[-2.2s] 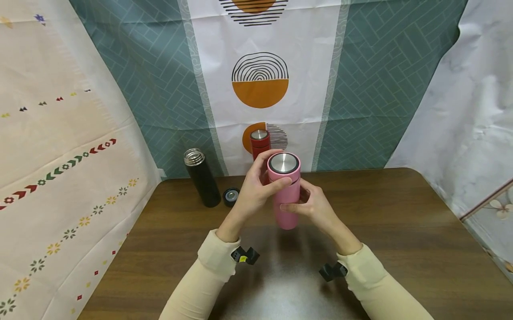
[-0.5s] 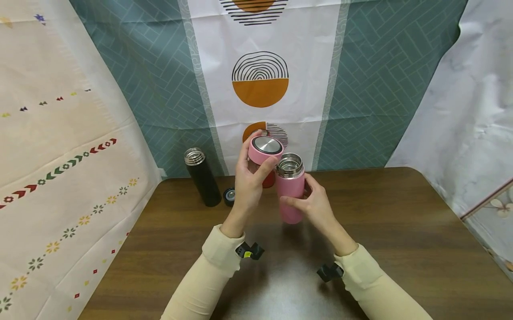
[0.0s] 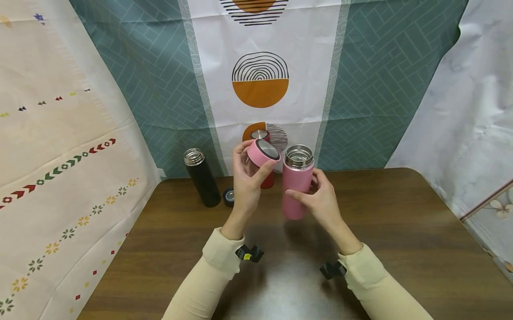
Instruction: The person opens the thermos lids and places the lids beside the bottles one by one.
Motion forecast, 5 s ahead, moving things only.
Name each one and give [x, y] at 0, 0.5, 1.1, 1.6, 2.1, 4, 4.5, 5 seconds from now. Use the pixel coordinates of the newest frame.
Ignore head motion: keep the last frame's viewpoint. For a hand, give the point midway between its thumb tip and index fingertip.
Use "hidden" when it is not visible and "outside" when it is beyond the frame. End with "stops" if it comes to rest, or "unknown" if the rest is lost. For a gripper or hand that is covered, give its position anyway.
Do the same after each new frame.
pink thermos bottle: [296, 185] [303, 178] [310, 175] [321, 169] [339, 163] hidden [372, 172] [374, 172]
pink thermos lid: [264, 154] [268, 160] [275, 168] [284, 175] [295, 177] [334, 190] stops
left hand: [261, 150] [271, 154] [276, 166] [286, 170] [298, 174] [341, 190] [343, 188] [329, 175]
right hand: [293, 181] [301, 173] [309, 169] [320, 163] [339, 156] unknown

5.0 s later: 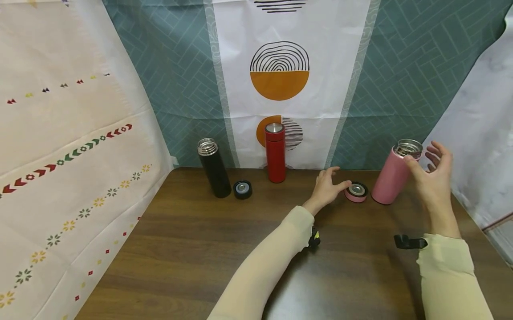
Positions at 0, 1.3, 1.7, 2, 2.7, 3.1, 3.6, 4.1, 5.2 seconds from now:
left hand: [343, 174] [287, 167] [276, 164] [268, 160] [263, 153] [265, 150] [270, 148] [272, 147] [276, 149]
right hand: [420, 149] [356, 161] [333, 161] [319, 160] [307, 156] [302, 147] [298, 142] [294, 140] [294, 140]

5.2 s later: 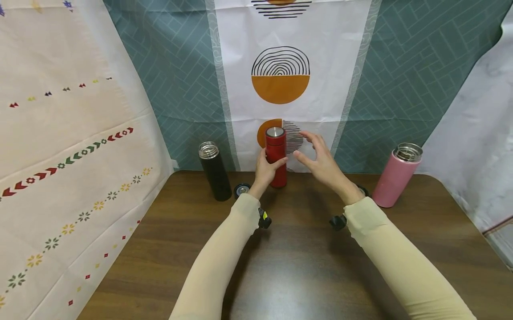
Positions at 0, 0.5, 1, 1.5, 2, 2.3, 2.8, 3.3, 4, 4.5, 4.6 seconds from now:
red thermos bottle: [277, 164] [280, 167] [286, 177] [290, 188] [294, 197] [296, 198] [297, 202] [296, 204] stops
red thermos lid: [276, 135] [279, 138] [287, 146] [291, 157] [297, 164] [301, 163] [301, 168] [300, 168] [299, 172] stops
left hand: [276, 152] [280, 156] [288, 165] [292, 177] [296, 186] [298, 186] [299, 190] [299, 194] [296, 198] stops
right hand: [295, 142] [300, 143] [302, 148] [304, 159] [302, 163] [299, 161] [295, 167] [294, 167] [291, 172] stops

